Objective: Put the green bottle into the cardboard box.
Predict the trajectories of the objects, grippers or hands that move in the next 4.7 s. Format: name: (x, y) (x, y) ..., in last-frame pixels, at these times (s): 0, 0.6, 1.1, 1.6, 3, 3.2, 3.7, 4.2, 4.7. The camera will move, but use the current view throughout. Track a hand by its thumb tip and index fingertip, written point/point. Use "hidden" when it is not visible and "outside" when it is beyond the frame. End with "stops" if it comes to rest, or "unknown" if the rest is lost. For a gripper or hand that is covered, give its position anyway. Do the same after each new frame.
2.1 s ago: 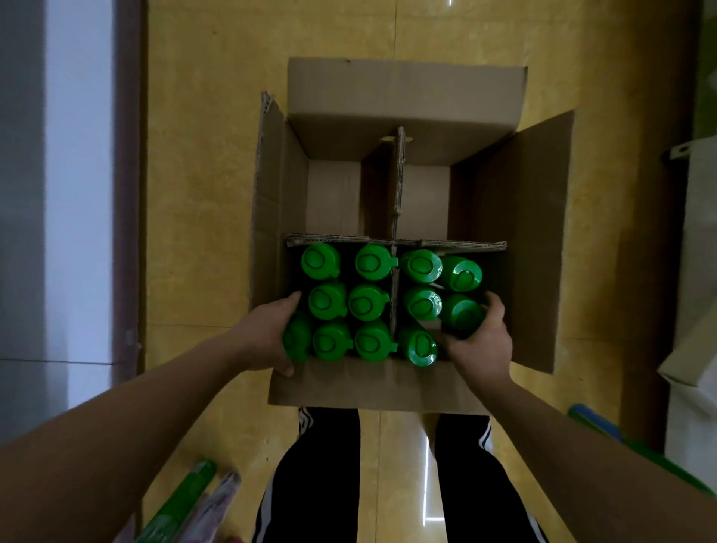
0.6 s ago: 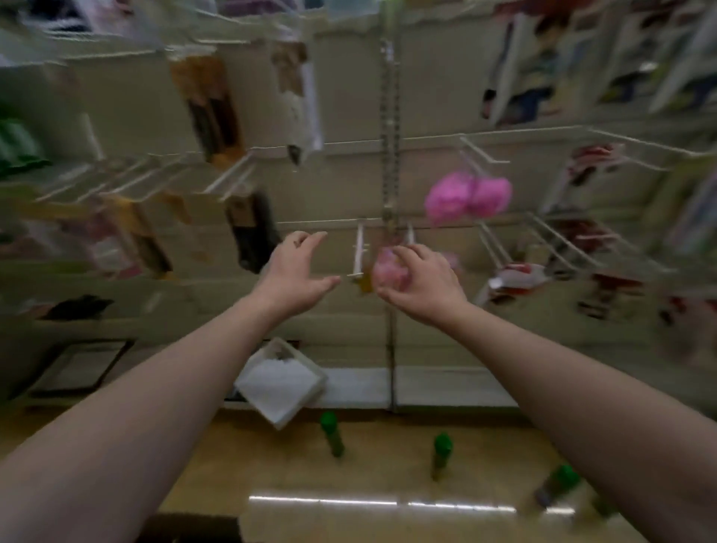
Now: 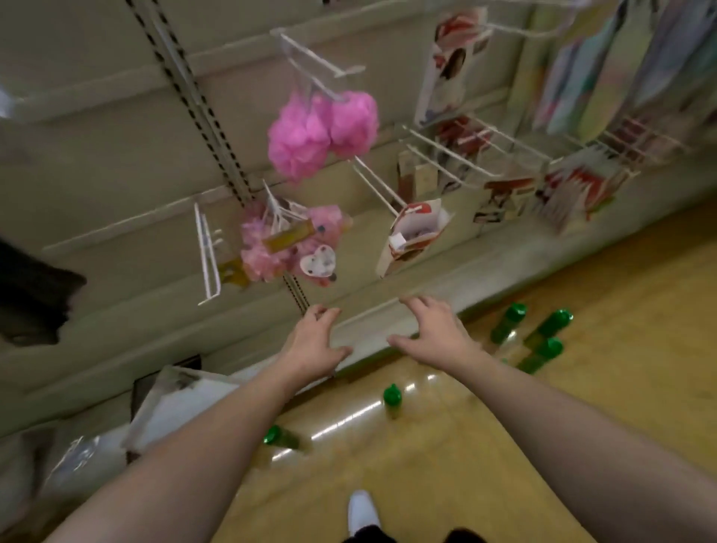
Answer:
green spray can with white lettering: (281, 438) (281, 438) (281, 438) (275, 436) outside outside hidden hidden outside
green and yellow spray can: (392, 401) (392, 401) (392, 401) (390, 398) (266, 432) outside outside outside outside
left hand: (352, 345)/(336, 304) (333, 423)/(308, 414) (309, 442)/(273, 455) (290, 428)/(270, 439) (198, 505)/(167, 526) outside unknown
right hand: (387, 333)/(402, 293) (401, 406)/(419, 374) (390, 424)/(406, 398) (377, 406)/(392, 396) (258, 461)/(269, 421) outside/(106, 517) unknown

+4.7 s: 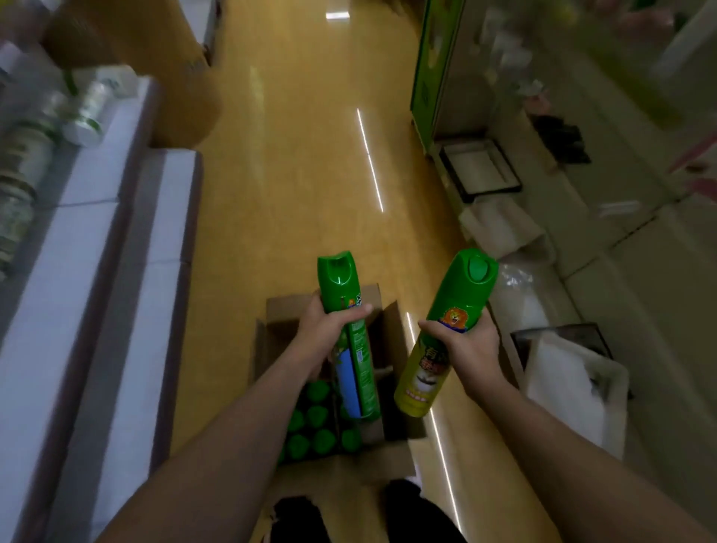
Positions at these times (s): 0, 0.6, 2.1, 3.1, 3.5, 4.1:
green spray can with white lettering: (348, 336) (371, 401) hidden (353, 437) stops
green and yellow spray can: (447, 333) (424, 381) (409, 387) (296, 359) (250, 379) (260, 405)
left hand: (373, 309)/(351, 296) (394, 410)/(371, 386) (372, 433)/(377, 430) (271, 403)/(268, 404) (237, 405)/(246, 410) (258, 400)/(269, 404)
right hand: (419, 324)/(448, 307) (403, 381)/(428, 370) (389, 392)/(411, 384) (280, 371)/(305, 349) (237, 401)/(254, 374) (257, 429)/(262, 390)

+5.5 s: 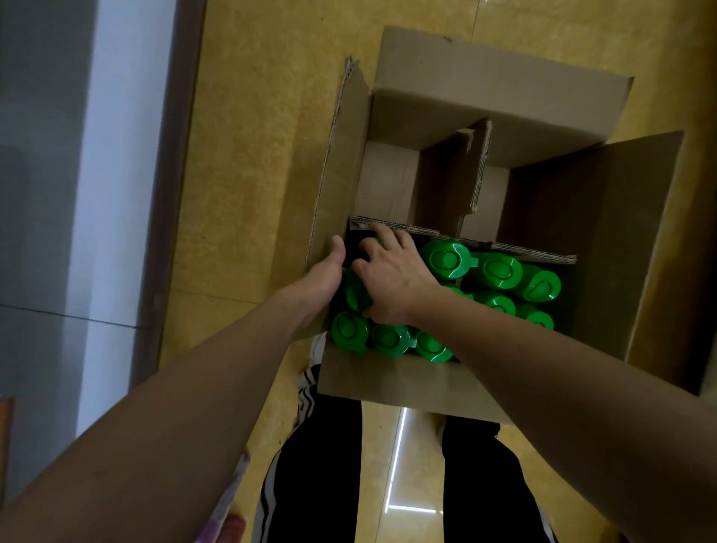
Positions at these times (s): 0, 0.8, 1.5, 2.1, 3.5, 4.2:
left hand: (343, 231)/(345, 264) (427, 195)/(395, 211) unknown
right hand: (364, 308)/(356, 267) (449, 284)/(469, 204) unknown

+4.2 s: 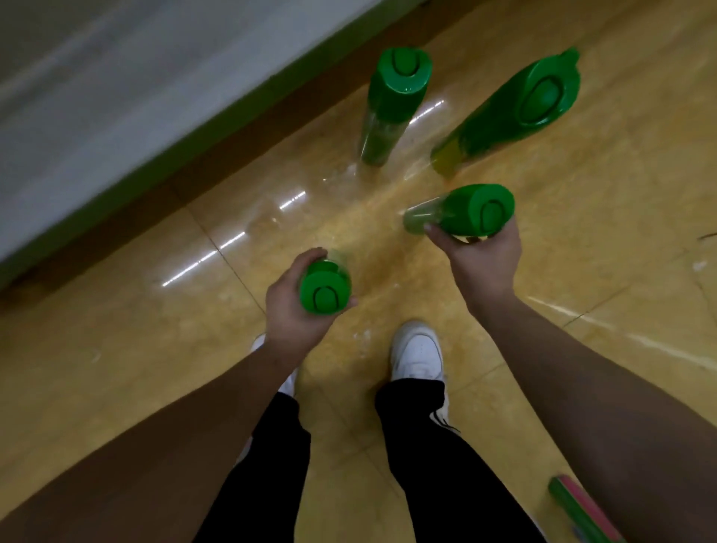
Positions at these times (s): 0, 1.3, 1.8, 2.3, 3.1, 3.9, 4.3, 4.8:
green and blue spray can: (325, 288) hidden hidden hidden hidden outside outside outside
green spray can with white lettering: (459, 212) hidden hidden hidden hidden outside outside outside

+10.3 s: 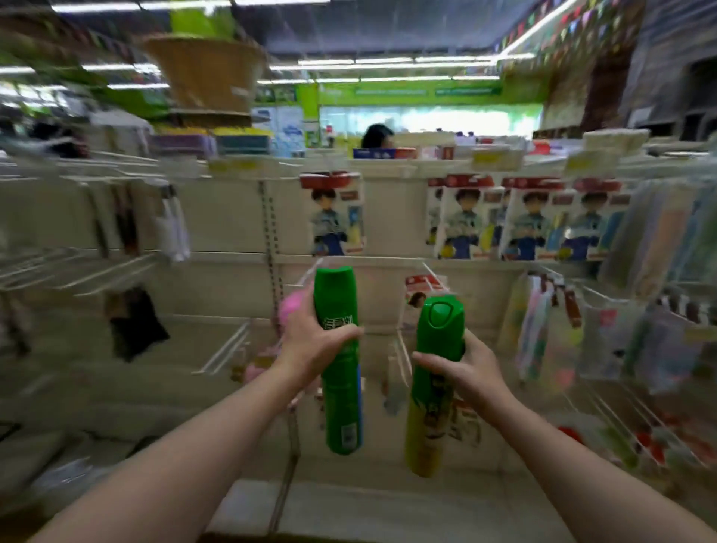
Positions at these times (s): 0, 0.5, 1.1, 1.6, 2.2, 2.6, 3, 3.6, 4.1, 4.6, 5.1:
green spray can with white lettering: (338, 359) (26, 407) outside outside outside outside outside outside outside hidden hidden
green and yellow spray can: (434, 384) (156, 372) outside outside outside outside outside outside outside outside outside
left hand: (361, 335)/(343, 306) (56, 341)/outside outside outside outside outside outside outside outside outside outside
right hand: (414, 361)/(428, 339) (117, 341)/(138, 320) outside outside outside outside outside outside outside outside outside

